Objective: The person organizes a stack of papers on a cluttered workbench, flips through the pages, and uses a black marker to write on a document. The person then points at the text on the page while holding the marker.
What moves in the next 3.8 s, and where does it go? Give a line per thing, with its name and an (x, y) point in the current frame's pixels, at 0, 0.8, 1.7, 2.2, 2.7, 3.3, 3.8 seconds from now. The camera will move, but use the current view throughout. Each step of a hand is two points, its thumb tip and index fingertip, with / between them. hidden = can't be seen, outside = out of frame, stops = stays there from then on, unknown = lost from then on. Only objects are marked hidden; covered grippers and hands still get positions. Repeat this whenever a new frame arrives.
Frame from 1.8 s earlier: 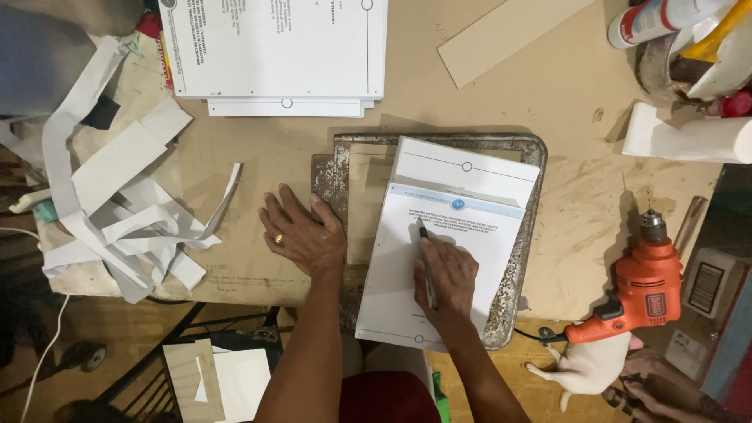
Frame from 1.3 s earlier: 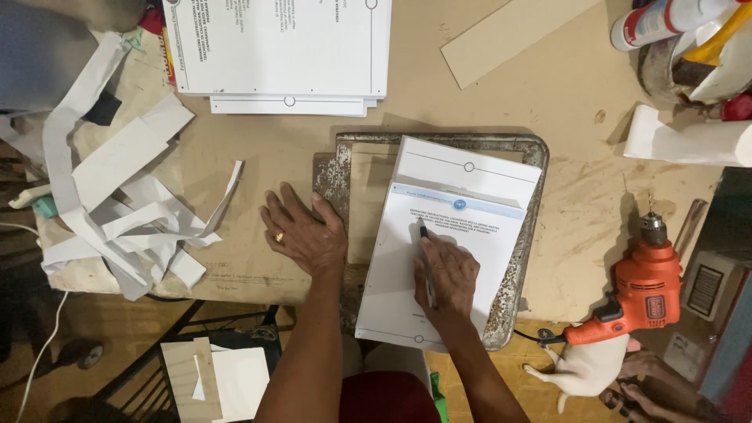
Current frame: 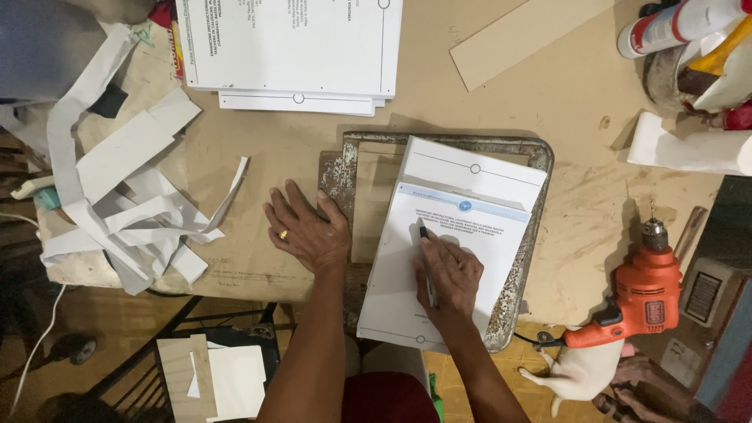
black-capped marker: (427, 264) (431, 264) (561, 265) (496, 283) (493, 277) stops
right hand: (420, 258)/(419, 238) (425, 260)/(422, 241) (556, 252)/(564, 240) (487, 278)/(505, 258) (486, 272)/(503, 253) stops

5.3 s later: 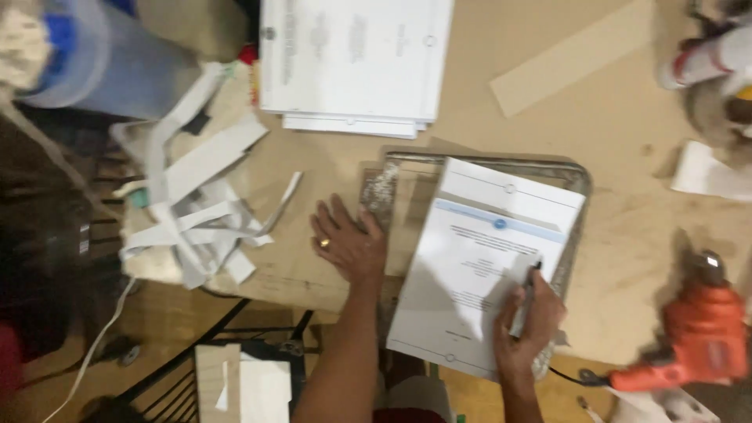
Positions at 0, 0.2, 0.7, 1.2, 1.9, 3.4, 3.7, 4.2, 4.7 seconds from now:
left hand: (361, 211)/(330, 198) (360, 211)/(332, 198) (359, 212)/(332, 199) (361, 210)/(334, 201) (362, 211)/(333, 199) (462, 280)/(467, 242) stops

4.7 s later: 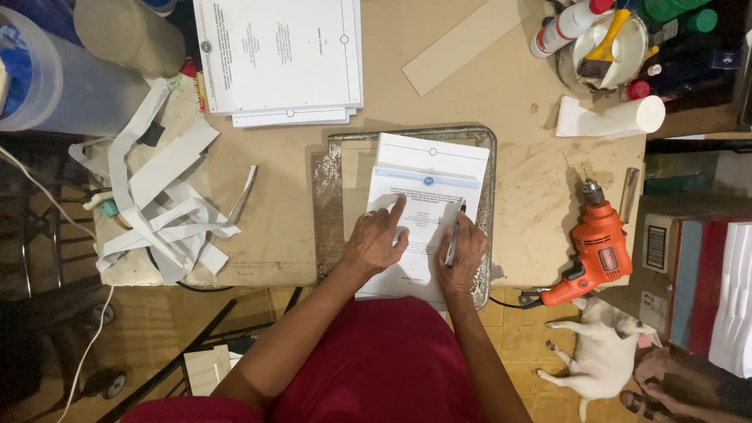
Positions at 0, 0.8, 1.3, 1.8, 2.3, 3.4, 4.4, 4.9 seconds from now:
black-capped marker: (455, 234) (456, 234) (454, 236) (455, 233) (454, 233) (454, 235) (438, 240) (440, 240)
right hand: (450, 230)/(458, 213) (450, 229)/(458, 214) (449, 230)/(457, 213) (449, 229)/(456, 212) (450, 230)/(456, 211) (450, 230)/(456, 213) (432, 234)/(431, 218) (432, 234)/(431, 218)

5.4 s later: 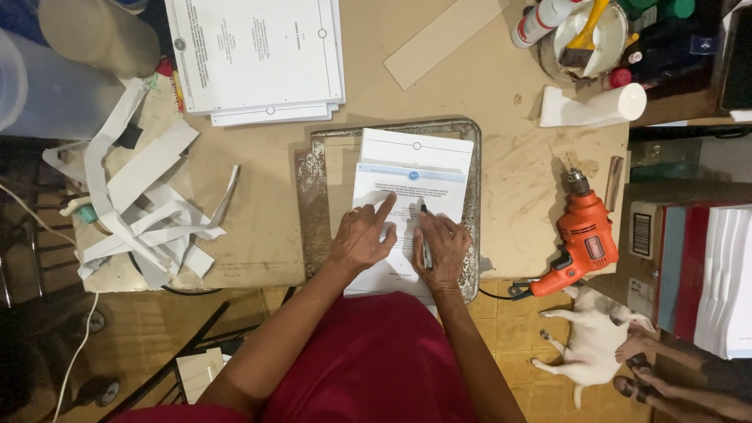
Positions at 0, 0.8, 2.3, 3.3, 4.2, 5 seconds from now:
black-capped marker: (425, 235) (440, 232) (510, 234) hidden (501, 230) (501, 230)
paper stack with blue-banded title page: (405, 233) (405, 233) (404, 233) (453, 256) (421, 227) (422, 232)
left hand: (392, 227)/(394, 196) (392, 227)/(393, 197) (366, 237)/(344, 211) (417, 263)/(427, 248) (368, 220)/(357, 195) (349, 226)/(352, 208)
right hand: (418, 229)/(418, 214) (432, 225)/(437, 209) (496, 252)/(510, 216) (477, 253)/(498, 190) (459, 247)/(473, 231) (450, 248)/(461, 234)

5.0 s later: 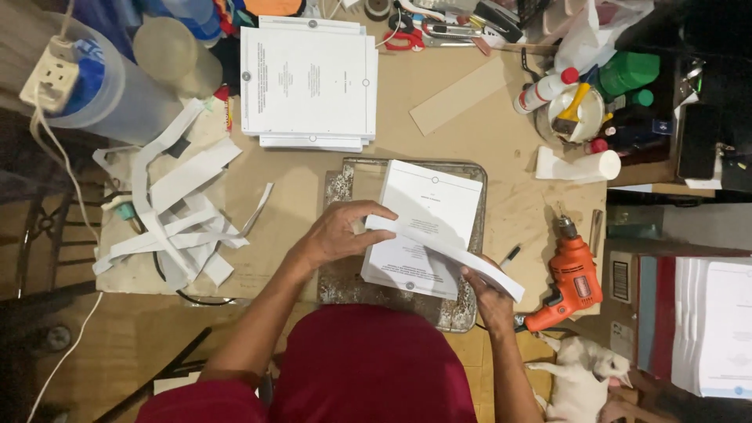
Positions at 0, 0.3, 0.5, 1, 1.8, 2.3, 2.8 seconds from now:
paper stack with blue-banded title page: (445, 250) (443, 255) (442, 252) (442, 253) (447, 249) (438, 242) (315, 84)
left hand: (390, 235)/(393, 220) (375, 235)/(387, 223) (379, 235)/(391, 224) (381, 234)/(395, 219) (387, 230)/(396, 216) (372, 226)/(382, 214) (288, 135)/(283, 124)
right hand: (462, 272)/(473, 260) (458, 271)/(465, 256) (460, 270)/(468, 254) (494, 293)/(500, 272) (505, 284)/(508, 266) (550, 213)/(550, 193) (504, 306)/(501, 302)

